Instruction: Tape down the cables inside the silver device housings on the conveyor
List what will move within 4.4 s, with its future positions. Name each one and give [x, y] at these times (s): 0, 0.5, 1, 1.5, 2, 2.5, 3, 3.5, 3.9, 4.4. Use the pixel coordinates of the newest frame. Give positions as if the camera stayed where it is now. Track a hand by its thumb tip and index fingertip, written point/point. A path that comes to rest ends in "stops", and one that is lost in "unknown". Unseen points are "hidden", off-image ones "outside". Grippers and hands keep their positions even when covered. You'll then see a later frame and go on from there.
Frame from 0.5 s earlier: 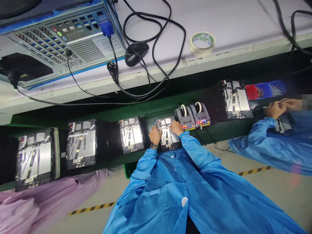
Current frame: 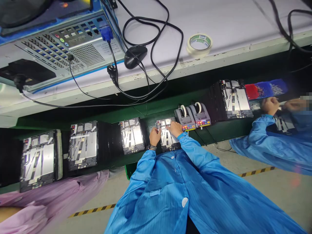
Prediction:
short white tape strip: hidden hidden [202, 128] [203, 128] [208, 130] [209, 129] [196, 129] [173, 118] stops
short white tape strip: hidden hidden hidden hidden [201, 128] [202, 128] [204, 126] [170, 108] stops
left hand: [160, 129]/[158, 130] [160, 129]/[159, 130] [163, 131]/[158, 130] [160, 131]/[159, 131] [160, 129]/[159, 130] [160, 129]/[158, 130] [173, 123]/[172, 118] [171, 123]/[173, 123] stops
right hand: [166, 128]/[171, 125] [169, 129]/[173, 130] [203, 128]/[203, 131] [203, 129]/[203, 131] [204, 129]/[207, 130] [203, 128]/[208, 130] [196, 131]/[203, 127] [175, 118]/[171, 109] stops

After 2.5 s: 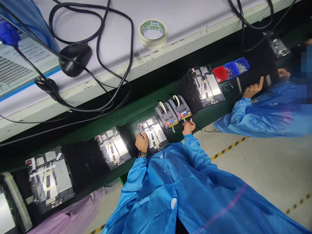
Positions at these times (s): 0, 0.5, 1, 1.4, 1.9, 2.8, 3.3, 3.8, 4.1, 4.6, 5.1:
short white tape strip: [191, 120] [178, 124] [154, 119] [154, 121] [153, 120] [151, 122] stops
short white tape strip: [185, 120] [185, 119] [147, 109] [147, 109] [147, 110] [147, 112] [146, 112] [147, 107] [153, 112] [151, 113] [150, 111]
left hand: [144, 133]/[142, 133] [155, 123]/[153, 119] [153, 124]/[155, 123] [153, 123]/[155, 123] [152, 123]/[154, 122] stops
right hand: [186, 121]/[191, 121] [178, 126]/[184, 121] [155, 118]/[149, 109] [155, 120]/[149, 110] [156, 120]/[149, 111] [156, 121]/[149, 115] [154, 122]/[149, 115] [157, 117]/[149, 110] [159, 122]/[154, 115] [158, 121]/[152, 114] [158, 121]/[152, 113]

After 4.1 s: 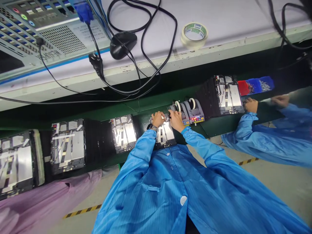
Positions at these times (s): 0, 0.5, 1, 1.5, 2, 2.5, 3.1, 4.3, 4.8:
short white tape strip: [169, 109] [166, 109] [165, 108] [165, 108] [169, 113] [167, 116] [151, 115] [152, 126] [153, 125]
left hand: [166, 119]/[164, 118] [166, 119]/[164, 118] [166, 119]/[165, 118] [166, 120]/[164, 119] [166, 119]/[164, 119] [163, 117]/[163, 116] [151, 126]/[150, 124] [153, 124]/[148, 120] [153, 125]/[152, 120]
right hand: [172, 120]/[168, 112] [170, 119]/[167, 111] [170, 119]/[167, 110] [171, 117]/[167, 110] [171, 126]/[169, 116] [169, 127]/[167, 118] [156, 122]/[152, 117] [155, 129]/[154, 124] [155, 127]/[153, 124]

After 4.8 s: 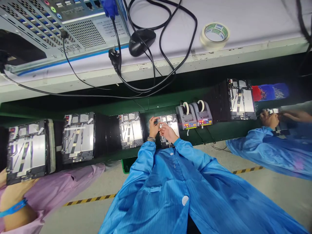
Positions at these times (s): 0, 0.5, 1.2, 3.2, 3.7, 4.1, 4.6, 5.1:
silver device housing: [169, 131] [169, 131] [169, 131] [128, 129] stops
long white tape strip: [188, 133] [188, 133] [188, 133] [188, 133] [188, 133] [190, 131] [174, 132] [163, 126]
left hand: [160, 123]/[159, 119] [160, 123]/[161, 120] [160, 123]/[161, 120] [123, 132]/[119, 131] [133, 133]/[131, 130] [160, 124]/[156, 122] [161, 130]/[160, 128] [158, 129]/[159, 128]
right hand: [162, 126]/[160, 123] [162, 124]/[160, 123] [165, 124]/[161, 122] [136, 139]/[140, 127] [179, 136]/[179, 136] [189, 131]/[189, 132] [178, 133]/[179, 134] [167, 127]/[167, 128]

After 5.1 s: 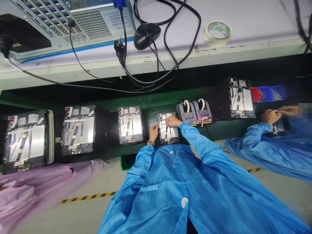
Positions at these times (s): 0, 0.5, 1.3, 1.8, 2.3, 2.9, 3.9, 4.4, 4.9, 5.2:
left hand: [158, 126]/[159, 126] [157, 123]/[159, 125] [158, 122]/[159, 125] [159, 123]/[159, 125] [160, 123]/[158, 124] [170, 135]/[171, 127] [168, 136]/[171, 128] [169, 136]/[171, 128] [169, 132]/[167, 124] [170, 132]/[168, 124]
right hand: [168, 125]/[167, 126] [165, 123]/[165, 124] [160, 121]/[162, 120] [165, 123]/[166, 124] unknown

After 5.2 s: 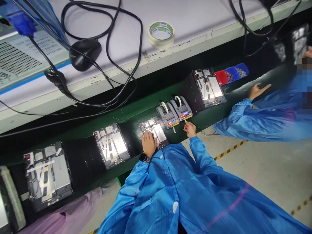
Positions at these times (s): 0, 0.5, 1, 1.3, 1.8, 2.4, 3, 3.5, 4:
short white tape strip: [185, 121] [192, 119] [191, 120] [193, 123] [165, 134] [154, 122] [153, 120] stops
short white tape strip: hidden [186, 120] [185, 121] [187, 124] [167, 128] [153, 114] [150, 111] [145, 112] [145, 111]
left hand: [156, 138]/[152, 131] [147, 133]/[141, 129] [145, 132]/[140, 128] [152, 124]/[149, 118] [157, 123]/[153, 117] [154, 123]/[156, 123] [154, 124]/[150, 118] stops
right hand: [185, 120]/[187, 122] [189, 121]/[191, 122] [186, 122]/[191, 121] [188, 125]/[193, 125] [167, 138]/[169, 130] [161, 125]/[154, 115] [159, 121]/[152, 112] [155, 120]/[148, 112] [155, 119]/[148, 111]

